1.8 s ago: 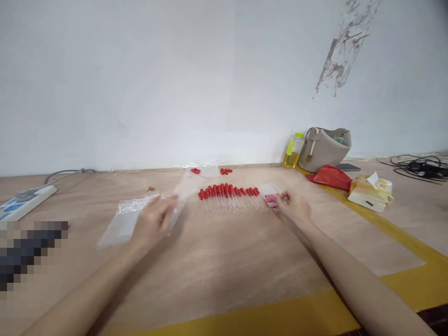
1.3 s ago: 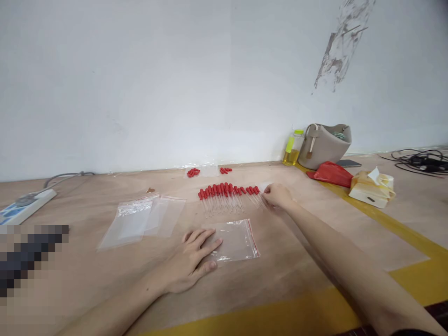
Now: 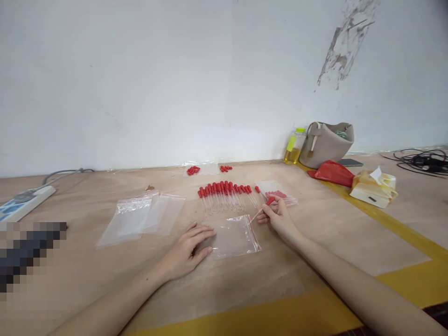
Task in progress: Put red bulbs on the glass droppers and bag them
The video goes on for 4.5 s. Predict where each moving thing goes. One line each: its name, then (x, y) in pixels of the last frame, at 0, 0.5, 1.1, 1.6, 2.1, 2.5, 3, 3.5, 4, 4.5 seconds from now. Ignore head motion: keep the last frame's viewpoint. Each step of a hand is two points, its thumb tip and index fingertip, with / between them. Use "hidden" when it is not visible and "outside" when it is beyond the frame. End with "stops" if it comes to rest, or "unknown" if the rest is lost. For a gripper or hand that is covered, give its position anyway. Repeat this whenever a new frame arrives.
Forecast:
glass dropper with red bulb: (262, 210) (250, 230) (233, 238) stops
glass dropper with red bulb: (260, 197) (260, 197) (260, 197) (258, 195) (256, 192) (256, 195) (260, 211) (243, 228) (230, 232) (231, 235)
right hand: (262, 205)/(268, 197) (261, 233)/(260, 226) (253, 229)/(249, 225) (257, 191)/(258, 191) (256, 190)/(258, 192) (252, 190)/(253, 194) (265, 200)/(267, 195) (253, 229)/(255, 223) (251, 224)/(247, 225) (249, 198)/(251, 192)

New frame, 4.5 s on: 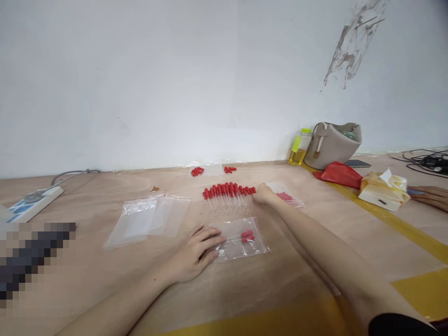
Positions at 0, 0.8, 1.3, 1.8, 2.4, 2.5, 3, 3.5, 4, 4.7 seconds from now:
glass dropper with red bulb: (256, 197) (269, 212) (238, 236) (235, 234) (235, 229) stops
glass dropper with red bulb: hidden (266, 199) (266, 199) (266, 199) (261, 196) (261, 194) (269, 214) (258, 220) (239, 235) (237, 233)
left hand: (216, 252)/(228, 241) (217, 252)/(228, 240) (218, 250)/(225, 231) (216, 250)/(228, 239) (218, 250)/(227, 238) (217, 251)/(228, 238) (216, 251)/(228, 238) (217, 252)/(227, 232) (218, 251)/(228, 235) (218, 251)/(229, 240)
right hand: (255, 200)/(256, 193) (272, 204)/(276, 199) (255, 229)/(252, 230) (256, 222)/(255, 224) (262, 196)/(262, 189) (262, 194)/(263, 184) (267, 208)/(276, 200) (265, 215)/(269, 212) (258, 231)/(252, 235) (258, 208)/(255, 206)

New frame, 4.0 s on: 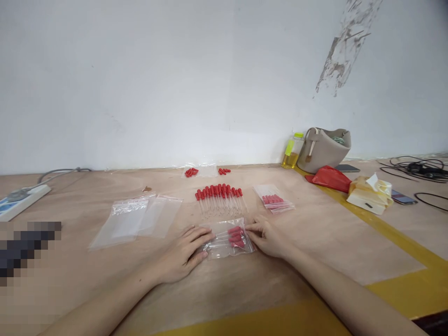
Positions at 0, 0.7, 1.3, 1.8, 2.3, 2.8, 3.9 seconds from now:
glass dropper with red bulb: (242, 200) (242, 200) (246, 196) (263, 215) (259, 216) (254, 221) (228, 236)
right hand: (247, 232)/(242, 237) (249, 210)/(247, 208) (245, 197)/(246, 190) (268, 209)/(273, 200) (260, 213)/(268, 205) (257, 218)/(262, 212) (249, 234)/(245, 235)

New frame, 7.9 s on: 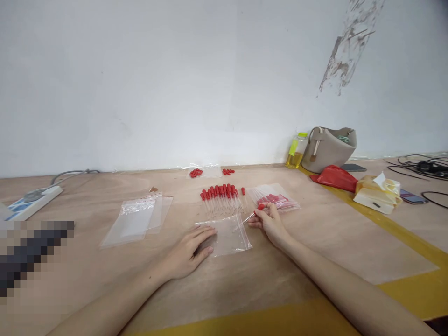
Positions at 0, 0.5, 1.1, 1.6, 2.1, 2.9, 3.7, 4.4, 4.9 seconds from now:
glass dropper with red bulb: (253, 215) (238, 232) (232, 234) (226, 239) (237, 241) stops
glass dropper with red bulb: (246, 200) (246, 200) (246, 200) (246, 200) (246, 200) (249, 195) (248, 229) (237, 239) (237, 239)
left hand: (211, 248)/(218, 232) (212, 249)/(219, 231) (212, 249)/(221, 236) (214, 249)/(222, 236) (212, 248)/(217, 241) (212, 249)/(222, 243) (211, 249)/(220, 231) (213, 251)/(224, 238) (212, 251)/(224, 240)
right hand: (255, 209)/(261, 207) (248, 232)/(248, 229) (241, 235)/(245, 231) (237, 237)/(239, 236) (250, 225)/(252, 223) (247, 191)/(250, 184) (261, 230)/(262, 226) (256, 219)/(257, 221) (237, 198)/(238, 200)

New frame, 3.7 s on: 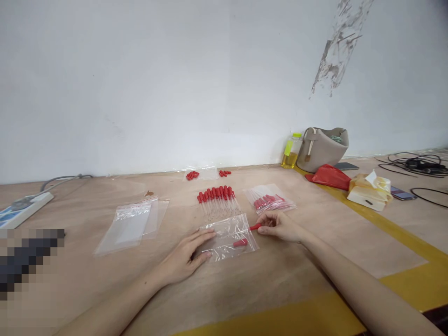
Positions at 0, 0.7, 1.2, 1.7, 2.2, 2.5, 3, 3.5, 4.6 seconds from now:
glass dropper with red bulb: (245, 231) (234, 242) (234, 242) (234, 242) (234, 242) (234, 242) (234, 242) hidden hidden
glass dropper with red bulb: (236, 202) (236, 202) (237, 200) (245, 200) (264, 220) (264, 224) (258, 218) (236, 235) hidden
left hand: (209, 253)/(218, 234) (211, 255)/(221, 241) (210, 255)/(221, 243) unknown
right hand: (258, 232)/(259, 227) (253, 220)/(254, 223) (234, 200)/(235, 202) (240, 199)/(243, 200) (267, 222)/(259, 201) (261, 216)/(265, 206) (260, 211)/(266, 207) (249, 233)/(249, 231) (242, 198)/(242, 185)

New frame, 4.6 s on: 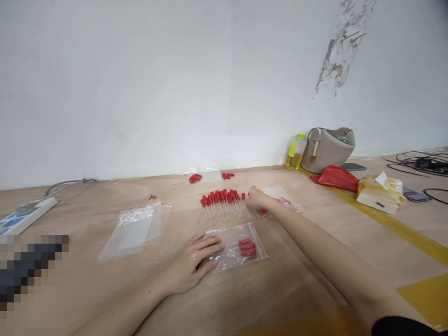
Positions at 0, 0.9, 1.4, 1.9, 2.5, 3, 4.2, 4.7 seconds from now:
clear zip bag: (237, 246) (237, 244) (237, 244) (237, 246) (236, 245) (237, 245) (238, 246) (264, 211)
glass dropper with red bulb: (250, 202) (256, 226) (234, 237) (234, 240) (234, 240) hidden hidden hidden
glass dropper with red bulb: (244, 204) (244, 204) (244, 204) (253, 204) (266, 214) (249, 231) (235, 236) hidden
left hand: (216, 262)/(227, 247) (216, 261)/(226, 244) (217, 261)/(227, 242) (217, 262)/(225, 242) (217, 262)/(227, 244) (217, 263)/(227, 244) (215, 263)/(227, 247) (207, 249)/(212, 228)
right hand: (247, 201)/(247, 188) (266, 216)/(268, 215) (255, 232)/(252, 225) (253, 203)/(253, 197) (268, 206)/(272, 196) (257, 228)/(261, 225) (252, 223)/(255, 229) (277, 202)/(273, 203)

